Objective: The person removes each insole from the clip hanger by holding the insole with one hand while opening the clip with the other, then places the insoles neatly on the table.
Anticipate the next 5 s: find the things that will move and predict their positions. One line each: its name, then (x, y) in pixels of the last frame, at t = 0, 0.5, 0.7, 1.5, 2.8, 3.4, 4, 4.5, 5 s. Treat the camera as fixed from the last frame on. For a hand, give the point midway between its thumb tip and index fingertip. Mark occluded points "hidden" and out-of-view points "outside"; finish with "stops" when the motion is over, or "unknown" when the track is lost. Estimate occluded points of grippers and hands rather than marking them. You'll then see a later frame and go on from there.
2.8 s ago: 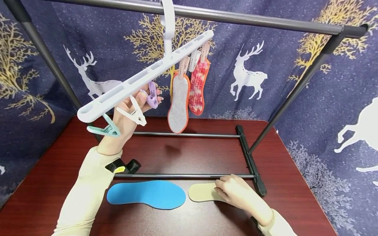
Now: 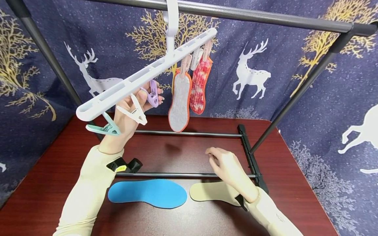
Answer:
right hand: (208, 156) (208, 155) (207, 155) (204, 151) (201, 142) (200, 139) (197, 135) (196, 131) (195, 127)

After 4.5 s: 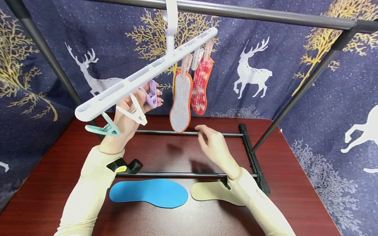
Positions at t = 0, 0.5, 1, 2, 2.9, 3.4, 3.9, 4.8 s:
gray insole with orange trim: (181, 102) (181, 102) (181, 102) (181, 102) (182, 102) (184, 105) (186, 110) (195, 119)
left hand: (152, 84) (151, 84) (151, 85) (152, 85) (150, 86) (150, 89) (142, 84) (145, 91)
right hand: (197, 131) (196, 126) (195, 123) (188, 114) (185, 107) (187, 109) (191, 112) (197, 120)

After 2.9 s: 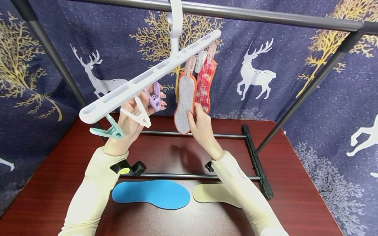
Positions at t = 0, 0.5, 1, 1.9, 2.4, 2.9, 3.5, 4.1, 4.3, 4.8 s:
gray insole with orange trim: (185, 104) (187, 107) (189, 111) (198, 120) (199, 122) (199, 122) (199, 123) stops
left hand: (154, 87) (154, 90) (146, 85) (149, 92) (156, 96) (163, 99) (170, 97) (183, 88) (185, 83) (195, 80)
right hand: (188, 108) (190, 110) (194, 113) (199, 122) (200, 124) stops

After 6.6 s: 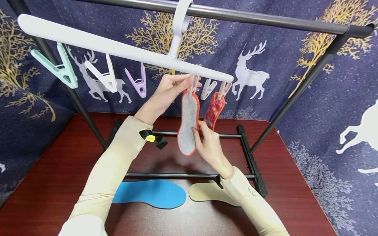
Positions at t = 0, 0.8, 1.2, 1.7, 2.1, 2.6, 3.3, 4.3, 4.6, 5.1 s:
gray insole with orange trim: (189, 123) (189, 125) (188, 127) (188, 129) (189, 131) (189, 132) (191, 134) (194, 134) stops
right hand: (193, 126) (193, 127) (192, 129) (192, 131) (193, 133) (194, 134) (196, 135) (200, 134) (201, 134) (204, 134)

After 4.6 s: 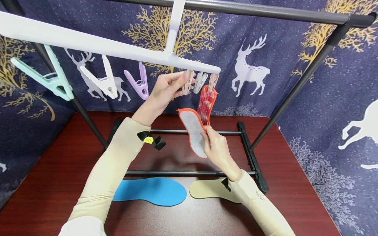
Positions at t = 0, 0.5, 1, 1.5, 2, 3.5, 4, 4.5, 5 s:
gray insole with orange trim: (194, 132) (196, 132) (198, 132) (205, 132) (208, 132) (217, 134) (219, 135) (223, 136) (224, 136)
right hand: (201, 131) (203, 131) (205, 131) (211, 131) (215, 132) (223, 134) (225, 134) (229, 135) (230, 136)

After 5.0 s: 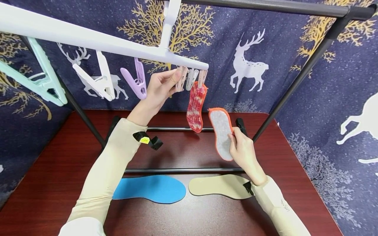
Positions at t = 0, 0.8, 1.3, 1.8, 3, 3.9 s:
gray insole with orange trim: (223, 134) (224, 135) (225, 134) (227, 136) (229, 139) (236, 138)
right hand: (229, 133) (230, 134) (231, 133) (233, 135) (235, 137) (243, 138)

